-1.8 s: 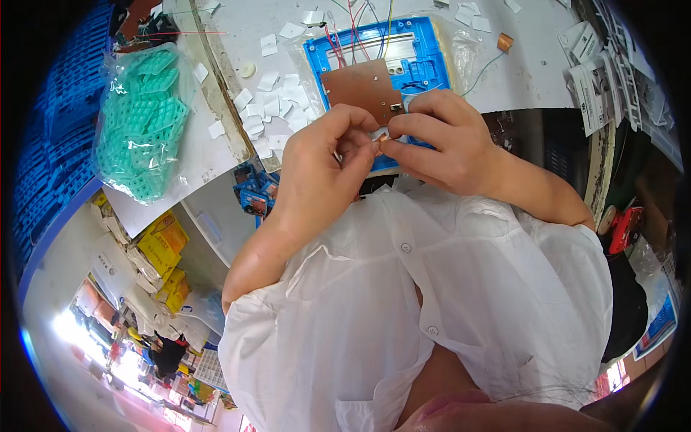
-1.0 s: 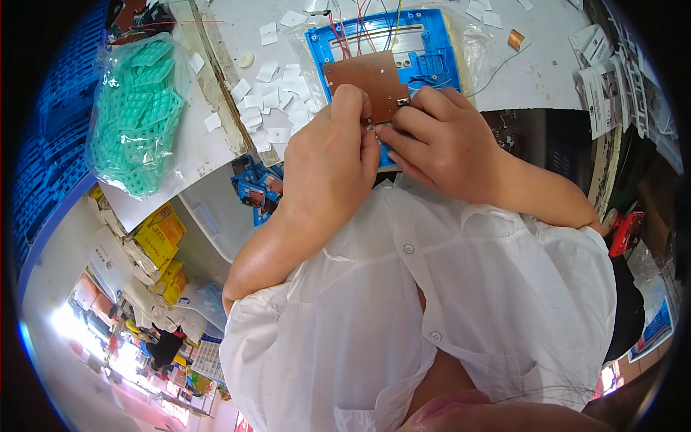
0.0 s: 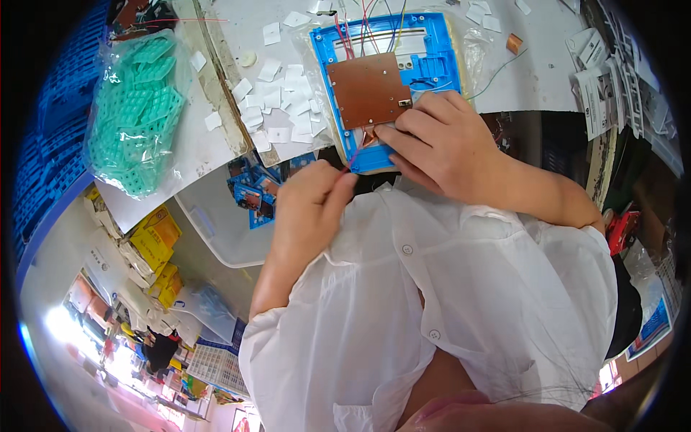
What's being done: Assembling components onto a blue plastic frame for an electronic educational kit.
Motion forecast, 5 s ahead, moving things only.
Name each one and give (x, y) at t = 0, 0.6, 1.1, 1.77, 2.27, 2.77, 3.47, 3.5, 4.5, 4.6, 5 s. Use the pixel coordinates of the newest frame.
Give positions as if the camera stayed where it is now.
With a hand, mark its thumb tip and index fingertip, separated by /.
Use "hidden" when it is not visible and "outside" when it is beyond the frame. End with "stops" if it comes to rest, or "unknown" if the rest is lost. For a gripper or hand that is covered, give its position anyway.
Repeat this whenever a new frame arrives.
blue plastic frame: (389, 87) (389, 87) (389, 87) (389, 87) (395, 86) (392, 85) (388, 101) (386, 100) (380, 69) stops
brown circuit board with wires: (369, 90) (369, 90) (369, 90) (369, 90) (369, 90) (369, 90) (373, 123) (371, 123) (357, 72) stops
copper foil patch: (367, 136) (371, 129) (372, 131) (362, 119) stops
small switch with red leads: hidden hidden hidden (435, 175) (451, 153) (452, 152) hidden hidden hidden hidden (446, 131)
plastic-wrapped yellowish pad: (393, 87) (393, 87) (393, 87) (393, 87) (393, 87) (393, 87) (382, 79) stops
left hand: (349, 178)/(341, 193) (322, 130)/(316, 148) (326, 136)/(330, 151) (416, 180)/(417, 168) (402, 169)/(410, 150) (391, 167)/(427, 149) (399, 183)/(443, 160) (400, 184)/(442, 162) (387, 149)/(436, 133) (389, 150)/(438, 132) (394, 148)/(422, 123)
right hand: (401, 156)/(383, 132) (395, 181)/(366, 139) (406, 185)/(386, 138) (436, 173)/(435, 157) (457, 162)/(455, 151) (454, 156)/(450, 143) (459, 154)/(463, 135) (459, 156)/(463, 137) (452, 133)/(453, 101) (452, 135)/(453, 101) (440, 48)/(445, 26)

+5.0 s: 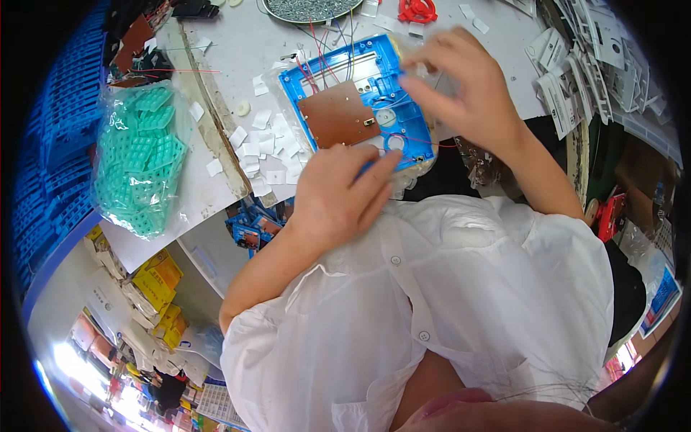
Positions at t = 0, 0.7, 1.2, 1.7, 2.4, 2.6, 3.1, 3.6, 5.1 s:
brown circuit board with wires: (339, 116) (340, 112) (346, 113) (352, 114) (353, 121) (354, 122) (354, 121) (355, 122) (346, 125)
left hand: (377, 181)/(398, 157) (358, 134)/(358, 118) (345, 129)/(352, 88) (335, 98)/(323, 80) (346, 78)/(348, 70) (349, 81)/(350, 73) (349, 80)/(351, 73) (351, 81)/(351, 73) (350, 75)/(349, 63)
right hand: (407, 86)/(410, 65) (336, 72)/(335, 54) (360, 131)/(349, 124) (352, 50)/(340, 39) (388, 83)/(383, 73) (382, 96)/(379, 87) (377, 90)/(379, 81) (373, 88)/(375, 77) (411, 110)/(396, 85)

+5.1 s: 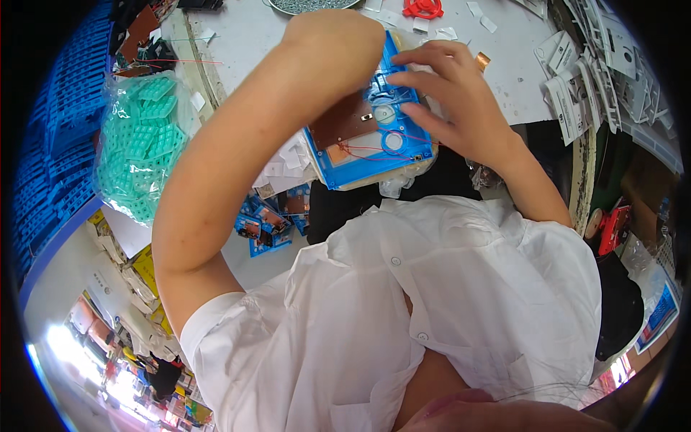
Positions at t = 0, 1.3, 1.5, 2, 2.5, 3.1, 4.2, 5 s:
brown circuit board with wires: (343, 120) (339, 110) (329, 117) stops
long black plastic housing: hidden hidden hidden hidden hidden (149, 33) (259, 40) (259, 40)
small black wired switch: (289, 50) (289, 50) (289, 50) (289, 50) (289, 50) (289, 50) (303, 82) (312, 85)
left hand: (350, 70)/(350, 58) (301, 106)/(300, 97) (302, 129)/(299, 122) (116, 69)/(117, 67) (176, 39)/(154, 44) (124, 44)/(124, 44) (315, 88)/(311, 85) (321, 93)/(315, 93)
right hand: (410, 107)/(395, 80) (400, 112)/(386, 86) (403, 117)/(379, 89) (413, 108)/(389, 80) (428, 99)/(414, 75) (420, 84)/(412, 64) (347, 119)/(317, 77) (331, 92)/(328, 77)

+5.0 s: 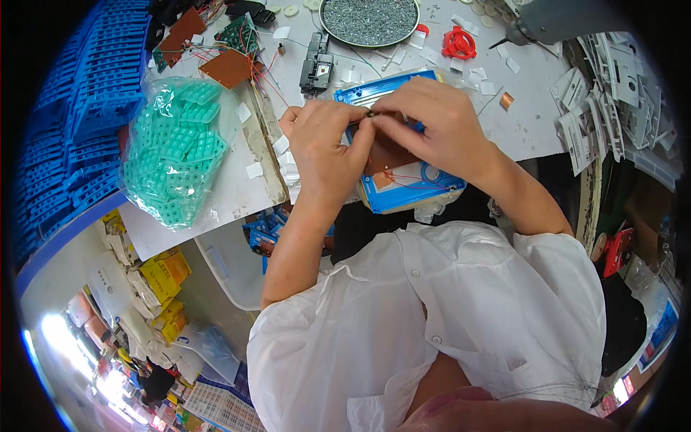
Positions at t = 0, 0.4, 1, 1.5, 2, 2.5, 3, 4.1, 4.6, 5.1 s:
long black plastic housing: (316, 63) (316, 63) (316, 63) (303, 80) (394, 101) (414, 130) (409, 134) (400, 132) (400, 143) (394, 150)
small black wired switch: (370, 113) (373, 112) (380, 125) (370, 127) (348, 122) (367, 118) (369, 116) (385, 113) hidden hidden
left hand: (370, 120)/(364, 120) (373, 124)/(370, 119) (374, 131)/(373, 127) (368, 132)/(368, 128) (355, 130)/(347, 124) (362, 127)/(359, 122) (355, 123)/(359, 114) (374, 122)/(374, 117) (370, 135)/(371, 132) (377, 138)/(372, 137)
right hand: (383, 122)/(382, 107) (401, 134)/(385, 105) (414, 147)/(374, 100) (323, 73)/(290, 77) (423, 114)/(392, 91) (440, 151)/(426, 121) (426, 147)/(396, 103) (432, 149)/(405, 113) (432, 156)/(402, 124) (434, 158)/(404, 133)

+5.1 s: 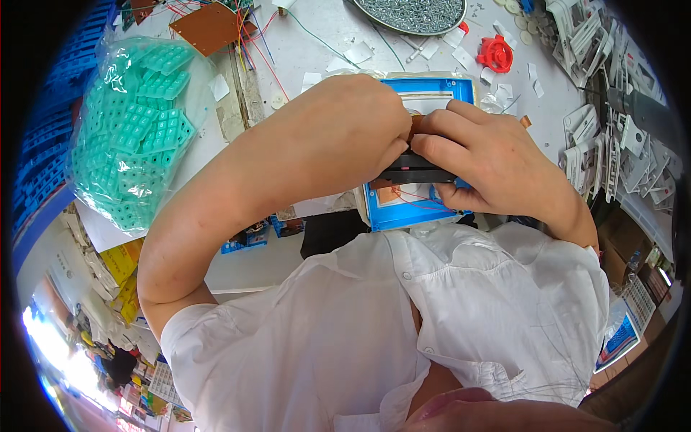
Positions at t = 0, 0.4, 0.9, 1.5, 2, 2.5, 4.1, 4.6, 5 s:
long black plastic housing: (415, 170) (414, 168) (414, 155) (410, 168) (407, 166) (410, 155) (400, 162) stops
left hand: (389, 145)/(380, 140) (390, 140)/(383, 137) (390, 132)/(384, 126) (392, 137)/(382, 135) (374, 139)/(377, 132) (372, 137)/(378, 131) (379, 129)/(364, 132) (387, 132)/(364, 139) (387, 132)/(370, 134)
right hand: (447, 177)/(425, 147) (446, 176)/(421, 142) (439, 171)/(420, 128) (442, 182)/(420, 144) (442, 174)/(416, 135) (432, 171)/(413, 125) (432, 173)/(408, 138) (427, 180)/(404, 131) (435, 175)/(409, 132)

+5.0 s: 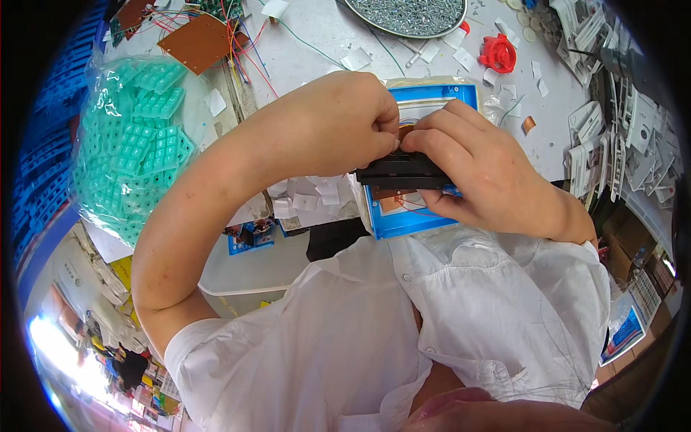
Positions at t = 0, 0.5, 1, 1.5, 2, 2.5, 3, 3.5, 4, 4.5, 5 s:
left hand: (388, 142)/(372, 144) (373, 149)/(374, 143) (370, 154)/(379, 146) (372, 161)/(381, 152) (381, 137)/(382, 132) (385, 135)/(373, 139) (384, 139)/(364, 137) (379, 142)/(366, 137) (379, 145)/(371, 137) (380, 145)/(383, 137) (381, 145)/(382, 136)

